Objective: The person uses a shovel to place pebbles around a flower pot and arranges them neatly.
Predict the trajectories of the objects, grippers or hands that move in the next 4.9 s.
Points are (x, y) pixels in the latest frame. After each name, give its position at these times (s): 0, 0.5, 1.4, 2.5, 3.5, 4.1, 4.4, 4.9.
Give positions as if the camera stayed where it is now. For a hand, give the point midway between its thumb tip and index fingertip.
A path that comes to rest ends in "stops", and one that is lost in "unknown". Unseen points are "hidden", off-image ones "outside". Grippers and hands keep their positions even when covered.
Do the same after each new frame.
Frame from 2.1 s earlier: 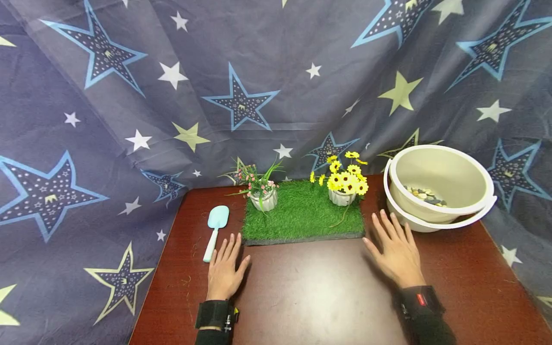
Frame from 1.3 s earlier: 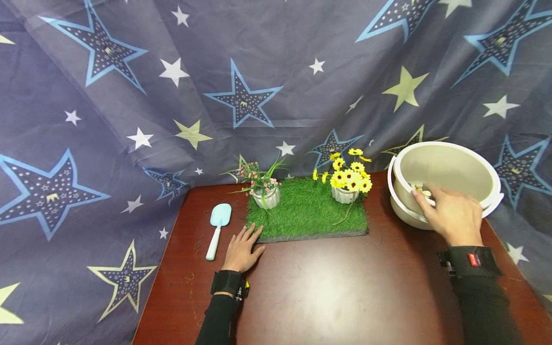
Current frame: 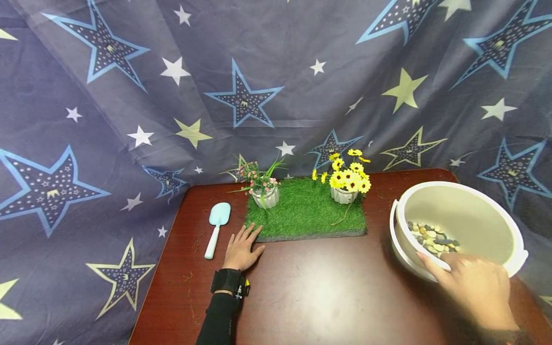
white plastic bucket: (457, 231) (457, 245) (323, 253) stops
light blue toy shovel: (217, 224) (217, 224) (217, 224) (217, 224) (218, 223) (214, 191) (238, 176) (289, 177)
left hand: (260, 235) (261, 236) (260, 235) (258, 234) (215, 235) (213, 208) (234, 196) (271, 197)
right hand: (431, 265) (430, 285) (318, 300) stops

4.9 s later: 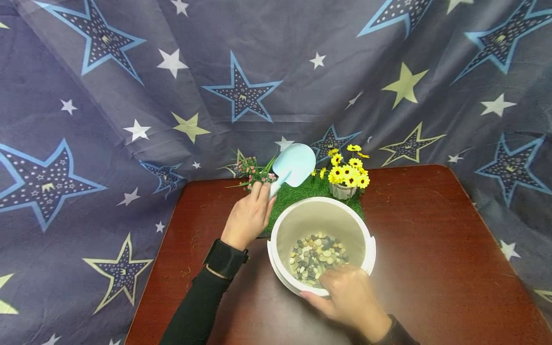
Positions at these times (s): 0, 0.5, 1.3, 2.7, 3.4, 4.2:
light blue toy shovel: (288, 172) (301, 176) (308, 179) (351, 178) (343, 188) (337, 177)
left hand: (269, 192) (280, 195) (285, 196) (284, 196) (312, 183) (303, 177)
right hand: (315, 293) (315, 291) (323, 173) (341, 161) (327, 174) (344, 181)

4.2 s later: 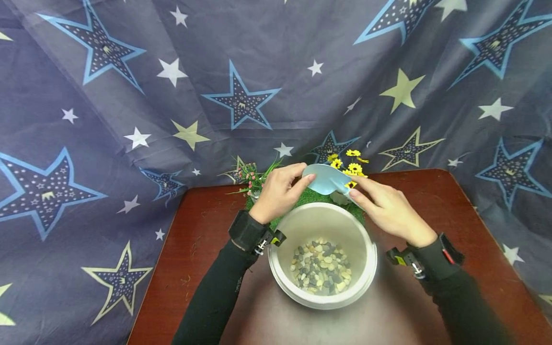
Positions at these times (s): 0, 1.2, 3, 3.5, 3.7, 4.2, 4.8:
light blue toy shovel: (336, 182) (347, 177) (313, 236) (313, 237) (314, 237) (318, 244) (314, 249)
left hand: (302, 182) (295, 194) (280, 228) stops
right hand: (344, 185) (361, 191) (323, 227) (320, 226) (322, 225) (325, 234) (326, 243)

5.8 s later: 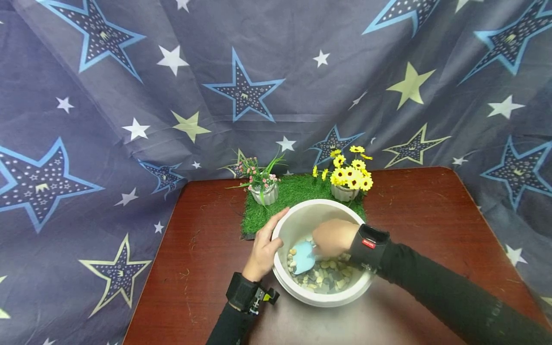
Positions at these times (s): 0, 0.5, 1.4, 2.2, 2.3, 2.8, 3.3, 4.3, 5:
light blue toy shovel: (306, 255) (306, 250) (307, 245) (312, 240) (313, 240) (308, 240) (311, 237) (349, 211) (381, 200)
scoopful of small pebbles: (292, 257) (289, 253) (287, 246) (289, 243) (289, 243) (286, 243) (289, 239) (326, 208) (362, 198)
right hand: (317, 252) (316, 249) (321, 245) (328, 240) (328, 241) (324, 242) (328, 241) (369, 222) (394, 213)

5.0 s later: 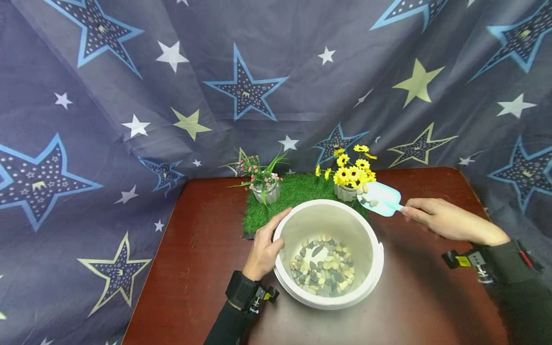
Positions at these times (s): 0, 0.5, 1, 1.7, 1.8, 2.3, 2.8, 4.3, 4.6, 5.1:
white plastic bucket: (328, 254) (328, 255) (328, 254) (324, 254) (320, 254) (299, 258) stops
light blue toy shovel: (386, 201) (384, 214) (378, 218) (377, 219) (376, 219) (376, 221) (372, 220) (371, 213) stops
scoopful of small pebbles: (367, 198) (367, 207) (365, 213) (365, 215) (365, 215) (364, 216) (361, 216) (359, 207) (358, 206) (354, 204)
left hand: (284, 225) (284, 225) (284, 226) (280, 226) (277, 226) (256, 231) stops
right hand: (399, 215) (395, 226) (386, 230) (385, 232) (384, 232) (384, 232) (380, 232) (379, 223) stops

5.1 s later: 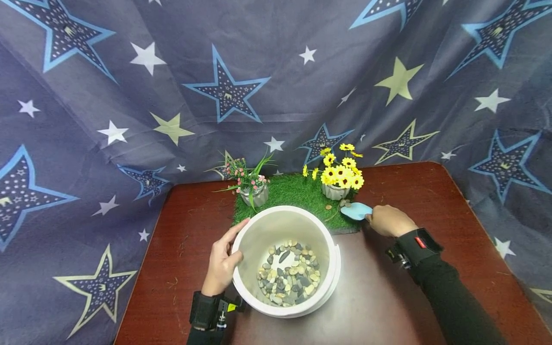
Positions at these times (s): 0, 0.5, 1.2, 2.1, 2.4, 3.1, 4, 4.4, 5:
light blue toy shovel: (360, 212) (357, 218) (351, 216) (349, 217) (347, 216) (349, 219) (346, 217) (347, 216) (328, 208)
right hand: (368, 222) (366, 228) (359, 225) (358, 227) (355, 226) (357, 228) (353, 226) (356, 224) (349, 223)

